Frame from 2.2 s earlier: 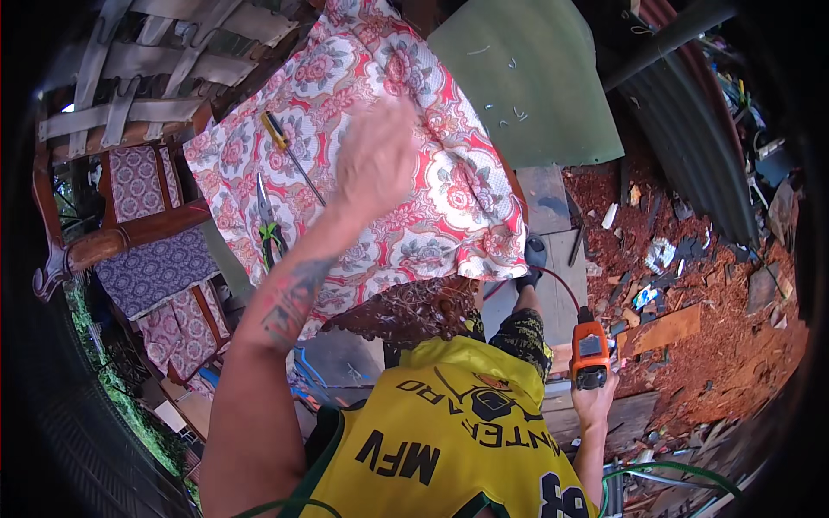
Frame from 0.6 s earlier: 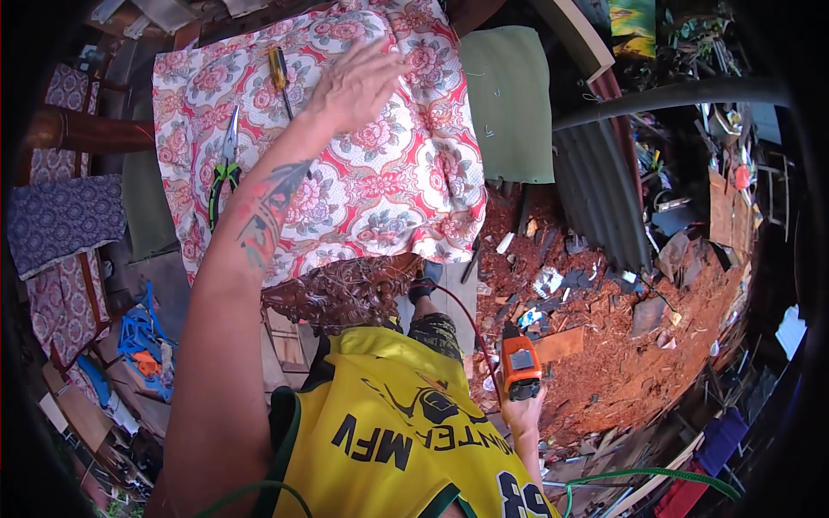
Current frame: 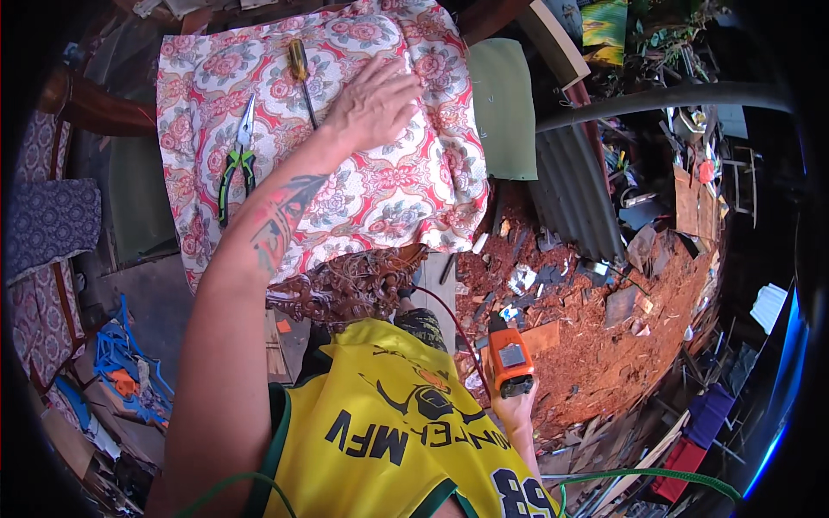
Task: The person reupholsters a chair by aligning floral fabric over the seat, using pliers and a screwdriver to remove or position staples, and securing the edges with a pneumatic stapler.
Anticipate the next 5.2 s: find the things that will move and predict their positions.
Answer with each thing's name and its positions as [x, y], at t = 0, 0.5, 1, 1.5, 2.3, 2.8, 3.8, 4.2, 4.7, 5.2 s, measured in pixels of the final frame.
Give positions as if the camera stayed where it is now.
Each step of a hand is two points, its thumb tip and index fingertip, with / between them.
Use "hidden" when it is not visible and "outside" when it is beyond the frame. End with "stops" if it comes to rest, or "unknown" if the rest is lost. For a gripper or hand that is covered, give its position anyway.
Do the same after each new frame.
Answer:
orange pneumatic stapler: [509, 359] [529, 302] [529, 290] [549, 289] [494, 379] [458, 399] [328, 417] [310, 415] [300, 435] [285, 433]
red and white floral fabric: [324, 136] [324, 136] [324, 136] [324, 136] [324, 136] [324, 148] [308, 195] [296, 198] [268, 190] [249, 183]
left hand: [411, 106]/[417, 85] [435, 150]/[433, 134] [255, 157]/[212, 151] [254, 172]/[202, 168] [266, 264]/[217, 246] [230, 284]/[224, 272] [185, 212]/[182, 204] [201, 267]/[210, 242] [191, 262]/[210, 246] [189, 258]/[205, 249]
right hand: [486, 374]/[494, 370] [495, 323]/[504, 305] [497, 314]/[514, 295] [524, 317]/[528, 303] [470, 390]/[486, 378] [443, 415]/[455, 408] [312, 431]/[323, 422] [290, 426]/[311, 411] [286, 442]/[301, 432] [266, 440]/[287, 430]

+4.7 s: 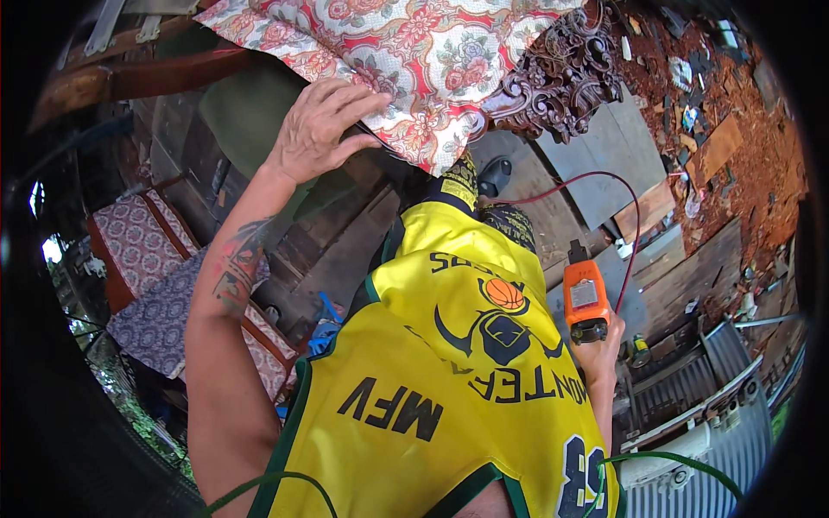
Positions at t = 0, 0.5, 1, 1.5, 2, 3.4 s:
orange pneumatic stapler: [586, 298] [568, 304] [556, 310] [553, 311] [552, 296] [651, 57]
red and white floral fabric: [408, 54] [384, 58] [376, 44] [380, 36] [380, 33] [411, 7]
left hand: [371, 142]/[385, 101] [365, 137]/[380, 109] [361, 133]/[384, 102] [365, 106]/[372, 96] [390, 83]/[381, 73] [375, 137]/[367, 112]
right hand: [571, 317]/[584, 294] [548, 324]/[569, 299] [534, 326]/[556, 308] [531, 325]/[553, 308] [531, 316]/[556, 292] [650, 102]/[654, 67]

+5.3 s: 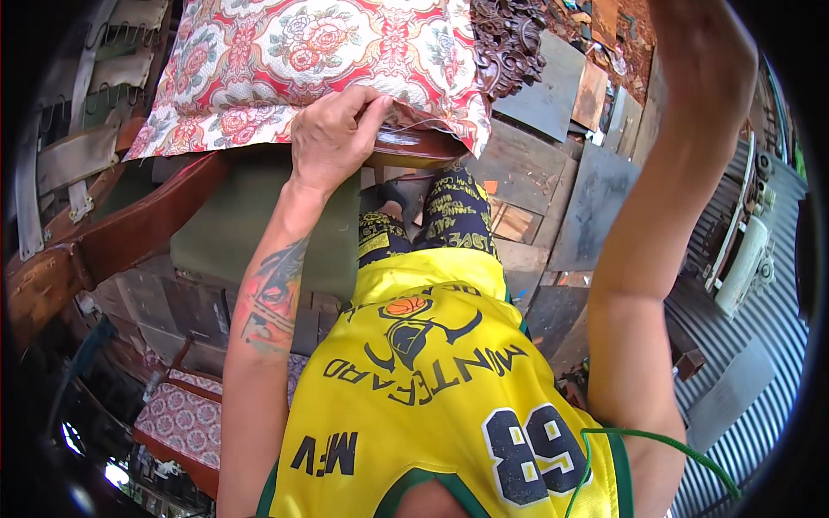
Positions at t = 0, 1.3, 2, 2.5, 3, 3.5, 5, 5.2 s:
yellow-handled screwdriver: hidden [545, 249] [498, 237] [501, 230] [468, 241] [453, 230] [450, 214] [453, 217]
red and white floral fabric: [317, 62] [334, 64] [325, 75] [323, 74] [312, 88] stops
left hand: [386, 105]/[375, 99] [419, 131]/[413, 127] [414, 180]/[422, 135] [405, 181]/[407, 139] [409, 173]/[412, 150] [419, 184]/[433, 153] stops

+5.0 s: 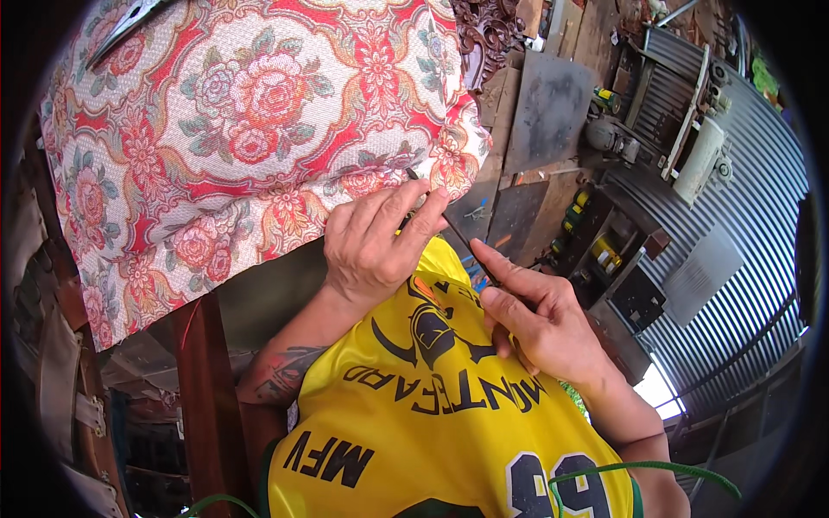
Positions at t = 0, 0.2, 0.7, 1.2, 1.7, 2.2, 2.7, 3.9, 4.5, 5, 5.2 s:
yellow-handled screwdriver: [474, 256] [475, 255] [477, 254] [475, 253] [473, 252] [474, 245] [475, 244] [476, 242] [477, 237] [472, 230] [466, 233]
left hand: [436, 221]/[443, 190] [435, 221]/[441, 190] [434, 219]/[443, 192] [436, 221]/[441, 190] [434, 219]/[438, 191] [435, 215]/[439, 189] [434, 215]/[440, 190] [429, 212]/[436, 187] [429, 210]/[435, 185] [418, 205]/[432, 183] [416, 209]/[428, 186]
right hand: [487, 296]/[475, 256] [488, 297]/[476, 258] [490, 296]/[477, 257] [490, 294]/[479, 254] [487, 292]/[476, 253] [489, 289]/[479, 252] [487, 286]/[475, 257] [493, 286]/[482, 251] [494, 285]/[482, 248] [493, 279]/[482, 246] [485, 280]/[474, 245]

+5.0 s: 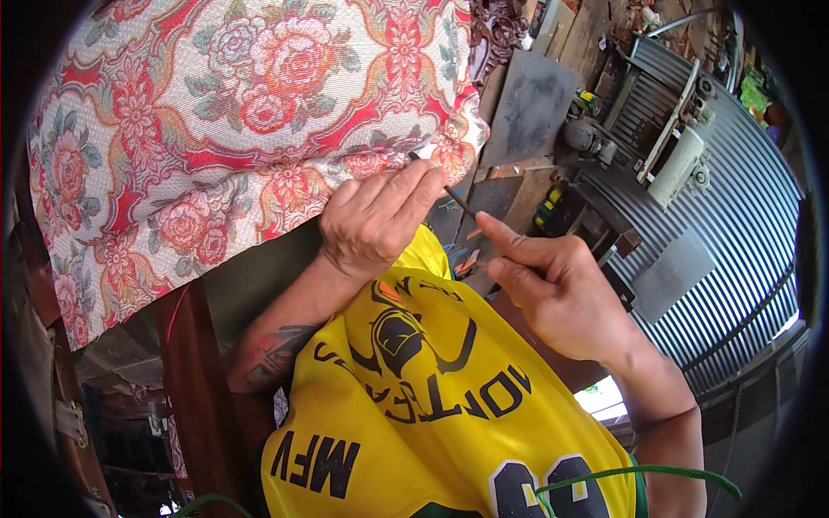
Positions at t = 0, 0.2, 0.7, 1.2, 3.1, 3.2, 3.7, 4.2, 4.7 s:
yellow-handled screwdriver: [477, 219] [471, 222] [468, 226] [468, 231] [540, 330] [530, 352] [518, 256] [515, 255] [511, 264]
green and black needle-nose pliers: hidden hidden hidden hidden outside outside [633, 236] [595, 254] [598, 264]
left hand: [420, 191]/[437, 170] [418, 195]/[433, 173] [405, 166]/[406, 144] [414, 164]/[411, 149] [553, 355]/[580, 300] [553, 356]/[592, 320] [549, 313]/[567, 280] [545, 334]/[558, 280] [537, 346]/[548, 287]
right hand: [498, 267]/[484, 236] [489, 269]/[476, 234] [484, 275]/[473, 249] [477, 269]/[469, 269] outside outside [612, 210]/[581, 165] [592, 261]/[549, 223] [598, 271]/[545, 231]

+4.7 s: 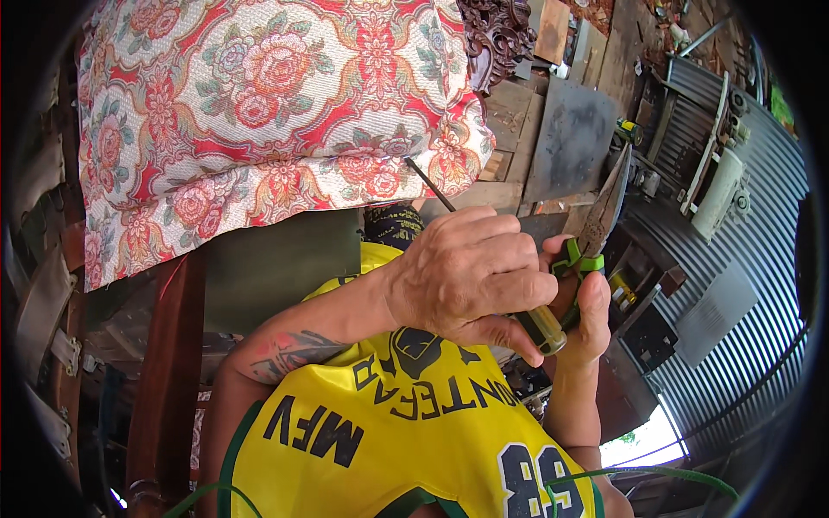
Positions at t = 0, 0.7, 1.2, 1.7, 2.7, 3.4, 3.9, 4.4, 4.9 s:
yellow-handled screwdriver: [497, 265] [486, 271] [475, 273] [471, 270] [466, 269] [455, 261] [457, 263] [463, 265] [446, 268]
green and black needle-nose pliers: [587, 253] [580, 403] [542, 398] [535, 393] hidden [191, 9] stops
left hand: [528, 364]/[540, 292] [513, 351]/[533, 290] [492, 350]/[510, 305] [478, 346]/[503, 306] [474, 301]/[494, 292] [468, 264]/[485, 246] [469, 257]/[473, 249] [466, 260]/[480, 250] [476, 258]/[465, 244]
right hand: [605, 277]/[550, 238] [520, 365]/[561, 350] [497, 363]/[531, 363] [489, 353]/[514, 356] [493, 315]/[508, 339] [450, 279]/[434, 287] [457, 275]/[438, 274] [459, 284]/[448, 273] [438, 288]/[430, 264]

